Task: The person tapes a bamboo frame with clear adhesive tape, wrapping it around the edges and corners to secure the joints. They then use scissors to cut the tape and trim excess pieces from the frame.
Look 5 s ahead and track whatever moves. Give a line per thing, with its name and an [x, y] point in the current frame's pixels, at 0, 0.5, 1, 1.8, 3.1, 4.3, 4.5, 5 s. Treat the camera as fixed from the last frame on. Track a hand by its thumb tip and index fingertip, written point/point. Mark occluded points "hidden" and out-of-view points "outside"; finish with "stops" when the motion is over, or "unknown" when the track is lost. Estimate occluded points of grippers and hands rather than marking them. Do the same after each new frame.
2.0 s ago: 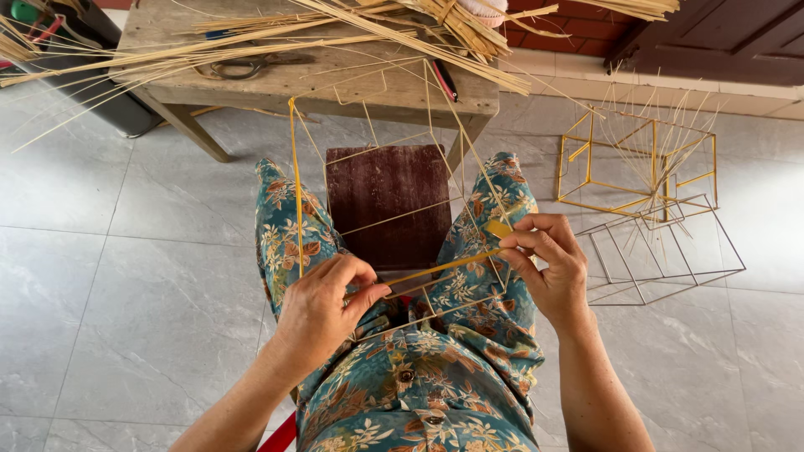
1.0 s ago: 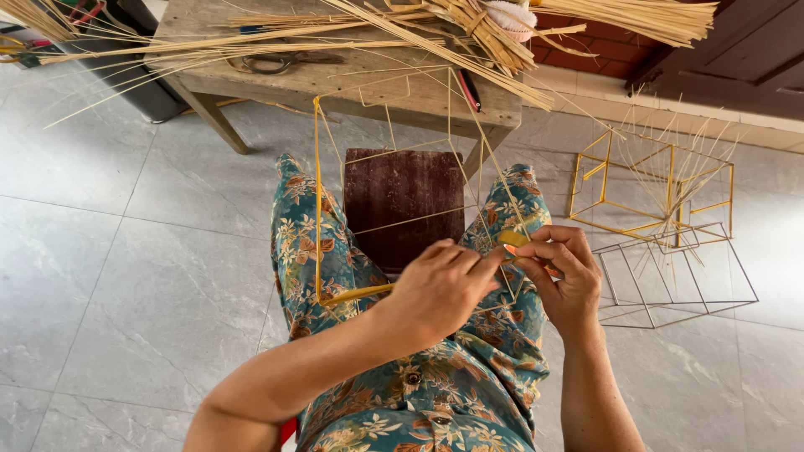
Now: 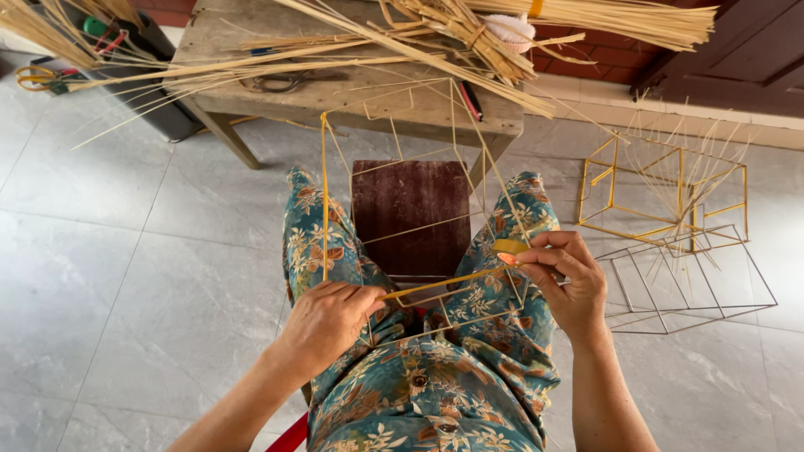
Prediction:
large bamboo stick box frame: [417, 220] [408, 225] [412, 217] [416, 228] [390, 207] [430, 202] stops
yellowish adhesive tape roll: [521, 255] [518, 255] [533, 257] [451, 295] [500, 198] [609, 181] [600, 178] [570, 169]
left hand: [385, 306]/[381, 286] [385, 313]/[388, 282] [518, 268]/[511, 260] [412, 334]/[354, 317] [294, 218]/[297, 212] [296, 200]/[297, 211] [296, 196]/[298, 206] [327, 202]/[331, 204]
right hand: [523, 265]/[524, 253] [525, 261]/[525, 252] [531, 265]/[528, 250] [469, 299]/[478, 273] [512, 218]/[517, 196] [595, 175]/[600, 178] [588, 175]/[592, 172] [460, 184]/[464, 178]

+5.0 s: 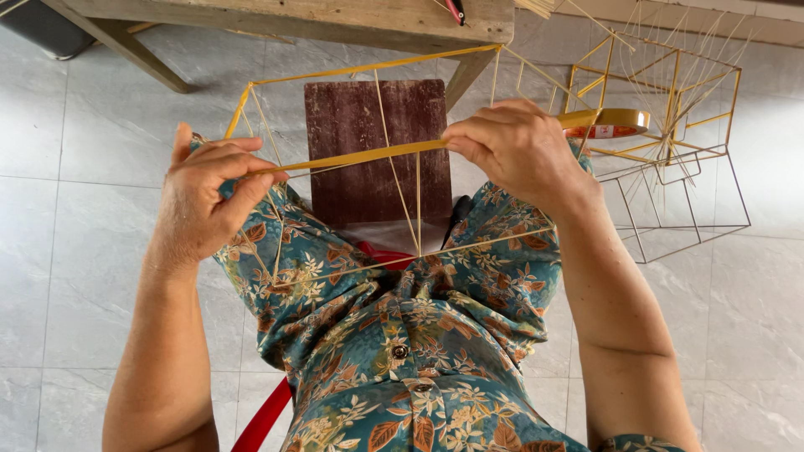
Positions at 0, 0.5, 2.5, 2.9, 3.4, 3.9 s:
large bamboo stick box frame: [404, 169] [389, 171] [400, 186] [403, 182] [407, 179] [406, 173]
yellowish adhesive tape roll: [603, 123] [589, 131] [604, 160] [605, 154] [606, 144] [609, 136]
left hand: [268, 176]/[276, 178] [376, 162]/[363, 165] outside [445, 172]/[453, 111] [456, 163]/[454, 153] [596, 130]/[583, 122]
right hand: [450, 142]/[454, 132] [436, 152]/[447, 150] [446, 170]/[456, 164] [463, 166]/[466, 142] [608, 132]/[618, 113] [604, 153]/[647, 116]

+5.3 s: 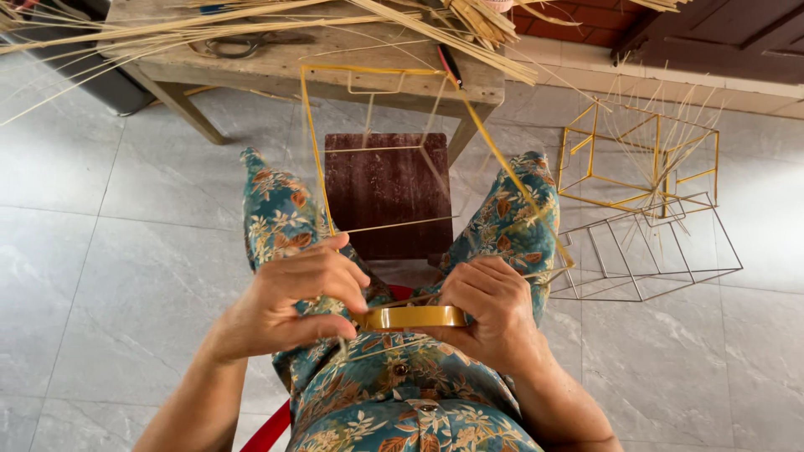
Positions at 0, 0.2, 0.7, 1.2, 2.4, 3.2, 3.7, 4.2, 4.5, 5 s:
large bamboo stick box frame: [415, 213] [410, 218] [402, 212] [422, 205] [413, 211] [397, 208] [383, 214] [387, 216] [383, 219] [406, 214]
yellowish adhesive tape roll: [418, 316] [393, 312] [420, 326] [586, 272] [540, 245] [540, 262] [543, 277] [545, 277] [512, 272] [547, 273]
left hand: [357, 333]/[357, 306] [342, 323]/[338, 294] [320, 301]/[323, 286] [331, 284]/[322, 279] [340, 277]/[352, 272] [391, 284]/[393, 273] [411, 281]/[394, 275] [364, 291]/[351, 279] [353, 287]/[349, 269] [374, 288]/[366, 273]
right hand: [412, 329]/[449, 311] [391, 335]/[427, 308] [440, 415]/[443, 345] [570, 298]/[604, 284] [503, 267]/[500, 245] [430, 273]/[424, 256] [442, 288]/[444, 257] [436, 277]/[451, 274] [481, 279]/[486, 255] [542, 289]/[551, 270]

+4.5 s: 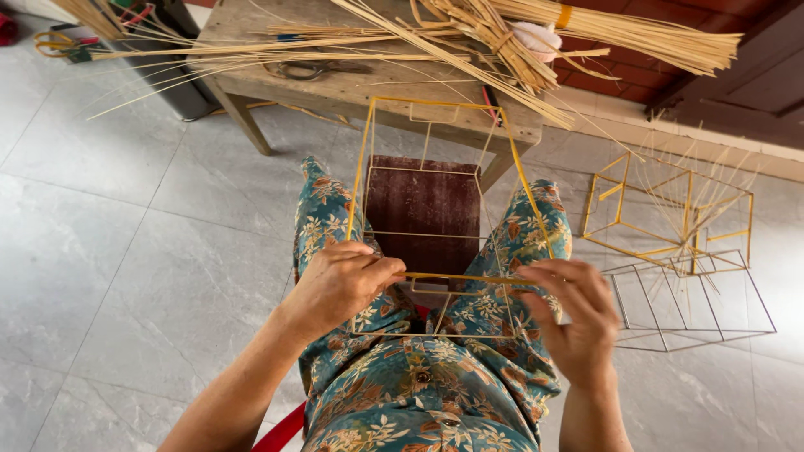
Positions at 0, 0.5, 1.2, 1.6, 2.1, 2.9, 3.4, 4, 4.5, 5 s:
large bamboo stick box frame: [437, 226] [453, 227] [448, 215] [446, 218] [477, 207] [464, 206] [489, 199] [493, 204] [481, 203] [477, 200]
yellowish adhesive tape roll: [553, 286] [579, 300] [562, 297] [558, 283] [497, 236] [511, 225] [637, 266] [588, 246] [567, 251] [551, 248]
left hand: [401, 285]/[399, 269] [421, 288]/[415, 273] [545, 298]/[548, 284] [559, 283]/[547, 279] [445, 247]/[437, 266] [433, 231]/[430, 239] [433, 242]/[420, 244] [440, 243]/[453, 225] [485, 256]/[489, 227] [480, 266]/[481, 250]
right hand: [523, 290]/[530, 268] [573, 315]/[583, 298] [537, 317]/[550, 301] [535, 302]/[547, 299] [511, 264]/[514, 242] [547, 231]/[532, 202] [616, 274]/[646, 252] [585, 259]/[580, 249] [545, 253]/[563, 250] [547, 256]/[561, 254]

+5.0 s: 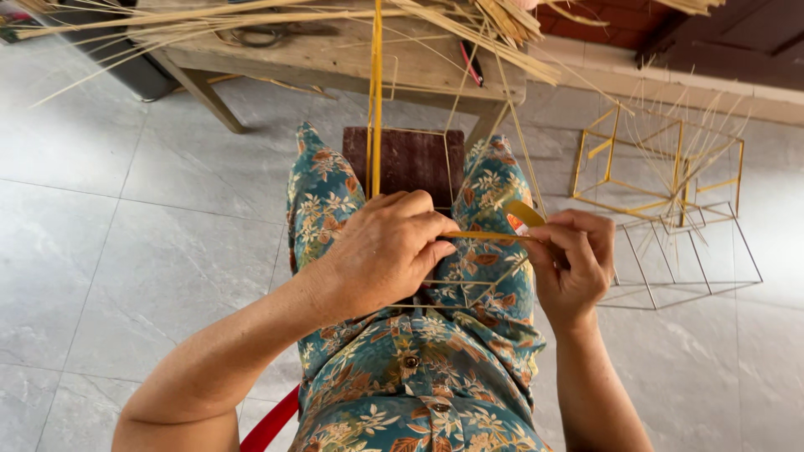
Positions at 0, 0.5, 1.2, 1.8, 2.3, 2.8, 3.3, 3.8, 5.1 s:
large bamboo stick box frame: [446, 176] [441, 184] [381, 200] [392, 207] [374, 205] [372, 195] [396, 184] [435, 193] [420, 192]
yellowish adhesive tape roll: [530, 222] [529, 234] [481, 205] [362, 247] [356, 230] [335, 204] [550, 212] [602, 245] [530, 223]
left hand: [451, 251]/[452, 233] [495, 262]/[501, 237] [456, 226]/[457, 231] [320, 242]/[338, 278] [308, 241]/[298, 239] [323, 234]/[303, 228] [324, 239]/[320, 229] [336, 237]/[333, 230] [380, 241]/[371, 231]
right hand: [527, 231]/[541, 229] [520, 263]/[546, 241] [479, 237]/[497, 216] [375, 267]/[378, 240] [360, 245]/[374, 220] [332, 194]/[329, 163] [552, 230]/[548, 200] [582, 257]/[589, 238] [448, 246]/[448, 224]

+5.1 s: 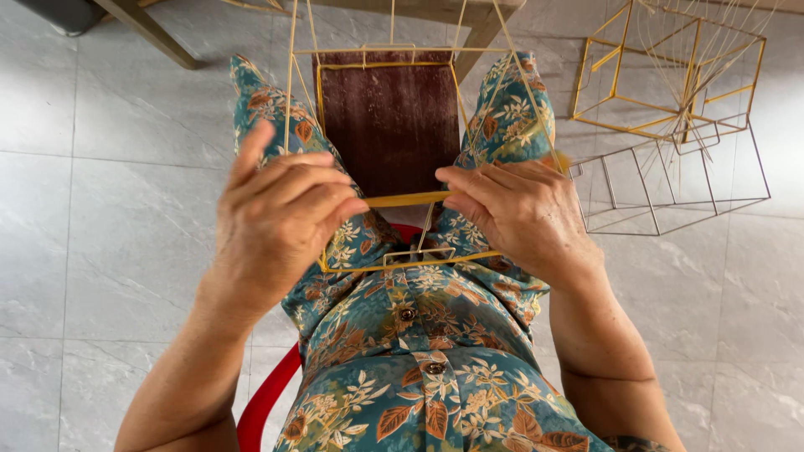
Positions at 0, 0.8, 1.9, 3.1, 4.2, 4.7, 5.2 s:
large bamboo stick box frame: [412, 138] [453, 152] [482, 146] [416, 139] [393, 148] [405, 130] [429, 131]
yellowish adhesive tape roll: [550, 169] hidden [579, 203] [461, 236] [291, 215] [677, 188] [708, 151]
left hand: [366, 205]/[354, 195] [425, 215]/[405, 212] [587, 212]/[572, 201] [296, 203]/[294, 194] [223, 192]/[234, 166] [233, 170]/[233, 168] [242, 159]/[243, 165]
right hand: [450, 203]/[448, 176] [501, 218]/[509, 202] [575, 207]/[581, 185] [477, 241]/[516, 198] [308, 291]/[326, 223] [672, 215]/[691, 188] [685, 159]/[713, 153]

